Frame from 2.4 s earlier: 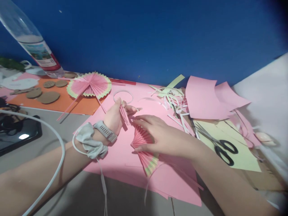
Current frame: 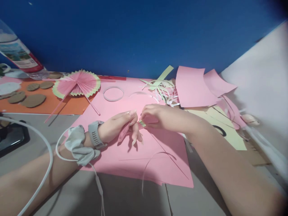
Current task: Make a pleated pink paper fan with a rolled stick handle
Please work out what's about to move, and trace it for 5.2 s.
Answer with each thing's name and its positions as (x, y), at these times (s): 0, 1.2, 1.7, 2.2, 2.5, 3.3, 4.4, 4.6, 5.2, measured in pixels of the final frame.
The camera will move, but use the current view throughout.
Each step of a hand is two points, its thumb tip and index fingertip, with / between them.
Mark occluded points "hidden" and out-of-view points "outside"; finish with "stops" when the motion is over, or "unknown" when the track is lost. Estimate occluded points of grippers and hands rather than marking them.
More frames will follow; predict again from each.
pleated pink paper with green edge: (123, 133) (130, 105) (124, 111) (119, 117) (122, 127) (123, 129) (122, 125) (122, 126) (124, 129)
pleated pink paper with green edge: (140, 124) (135, 112) (136, 105) (137, 125) (133, 129) (129, 128) stops
left hand: (137, 110)/(131, 126) (139, 117)/(135, 105) (135, 109)/(134, 106) (128, 99)/(129, 109) (136, 105)/(133, 121) (138, 108)/(140, 129) (134, 105)/(138, 128) (133, 106)/(138, 130) (137, 110)/(138, 134)

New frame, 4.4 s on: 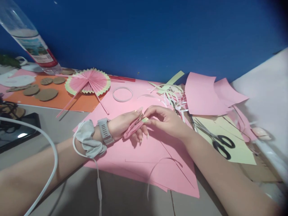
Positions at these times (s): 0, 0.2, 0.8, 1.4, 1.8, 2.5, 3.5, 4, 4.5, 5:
left hand: (145, 108)/(147, 131) (144, 109)/(147, 134) (148, 113)/(147, 137) (146, 115)/(145, 142) (144, 112)/(142, 141) (143, 110)/(148, 141) (142, 109)/(146, 132) (141, 109)/(142, 135) stops
right hand: (145, 122)/(145, 120) (145, 121)/(145, 118) (144, 121)/(144, 118) (145, 121)/(145, 118) (145, 121)/(145, 118) (145, 119)/(144, 118) (146, 118)/(145, 116) (144, 117)/(144, 115) stops

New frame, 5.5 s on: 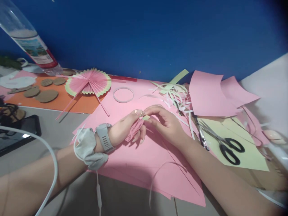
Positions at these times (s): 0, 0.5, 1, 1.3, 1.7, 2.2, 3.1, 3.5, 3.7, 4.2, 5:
pleated pink paper with green edge: (133, 128) (137, 114) (139, 114) (139, 114) (138, 114) (139, 113) (140, 114) (141, 115) (141, 115) (142, 115) (143, 118)
pleated pink paper with green edge: (139, 126) (141, 122) (142, 121) (143, 120) (143, 119) (144, 119) (146, 116) (147, 117) (147, 118) (147, 118) (148, 121)
left hand: (142, 109)/(144, 134) (142, 111)/(144, 122) (143, 110)/(148, 123) (143, 111)/(147, 121) (144, 110)/(147, 120) (144, 110)/(148, 120) (145, 112)/(147, 122) (145, 114)/(149, 126) (144, 113)/(148, 126) (144, 114)/(147, 126) (146, 118)/(148, 130)
right hand: (147, 119)/(144, 115) (147, 118)/(144, 114) (148, 118)/(145, 114) (148, 118)/(144, 115) (147, 117)/(144, 115) (147, 117)/(145, 115) (147, 117)/(147, 114) (149, 118)/(148, 115) (148, 118)/(149, 116) (148, 118)/(148, 116) (147, 120)/(149, 111)

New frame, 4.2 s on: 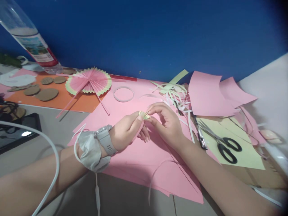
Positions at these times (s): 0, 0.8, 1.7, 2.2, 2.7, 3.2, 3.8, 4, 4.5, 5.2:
pleated pink paper with green edge: (142, 115) (143, 118) (143, 115) (142, 115) (144, 117) (148, 123) (144, 111) (144, 110) (145, 110) (149, 106)
pleated pink paper with green edge: (147, 117) (148, 120) (147, 116) (146, 117) (147, 118) (151, 125) (146, 114) (145, 113) (146, 113) (150, 108)
left hand: (144, 113)/(147, 126) (146, 117)/(148, 129) (143, 113)/(150, 121) (143, 112)/(148, 122) (145, 115)/(150, 124) (150, 121)/(150, 137) (152, 121)/(144, 104) (148, 117)/(145, 110) (146, 116)/(145, 111) (146, 112)/(142, 112)
right hand: (148, 117)/(148, 115) (147, 119)/(149, 110) (148, 119)/(142, 114) (148, 120)/(141, 114) (148, 119)/(143, 113) (150, 125)/(141, 117) (154, 112)/(154, 108) (154, 112)/(154, 107) (155, 112)/(154, 107) (160, 107)/(159, 103)

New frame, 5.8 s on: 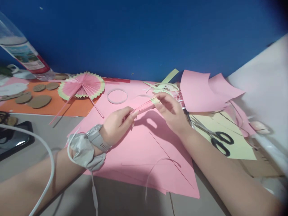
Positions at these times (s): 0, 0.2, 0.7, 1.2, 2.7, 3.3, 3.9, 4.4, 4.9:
pleated pink paper with green edge: (144, 105) (144, 104) (150, 102) (154, 107) (141, 116) (145, 110) (148, 107) (150, 105) (151, 103)
pleated pink paper with green edge: (146, 108) (145, 107) (158, 116) (162, 119) (143, 118) (149, 110) (155, 105) (157, 108) (162, 106)
left hand: (137, 113)/(134, 122) (136, 113)/(133, 123) (136, 118)/(135, 121) (141, 124)/(138, 128) (144, 121)/(142, 129) (142, 119)/(140, 129) (141, 117)/(138, 130) (141, 117)/(140, 129) (137, 112)/(139, 123)
right hand: (154, 101)/(153, 100) (156, 99)/(152, 97) (141, 129)/(137, 118) unknown

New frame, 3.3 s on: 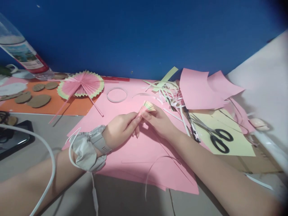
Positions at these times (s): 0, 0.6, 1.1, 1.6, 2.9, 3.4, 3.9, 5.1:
pleated pink paper with green edge: (144, 109) (148, 106) (149, 104) (150, 102) (135, 98) (126, 93) (128, 84) (125, 87)
pleated pink paper with green edge: (148, 109) (154, 104) (156, 107) (160, 104) (157, 95) (149, 92) (153, 83) (151, 85)
left hand: (141, 117)/(139, 128) (141, 116)/(137, 129) (141, 116)/(139, 128) (136, 110)/(139, 122) (125, 97)/(133, 98) (121, 94)/(122, 92) (129, 99)/(127, 97) (137, 105)/(140, 109)
right hand: (142, 111)/(144, 114) (145, 106)/(144, 114) (142, 111)/(142, 121) (142, 111)/(142, 121) (152, 107)/(138, 121) (158, 94)/(158, 99) (159, 94)/(161, 96) (147, 104)/(156, 91)

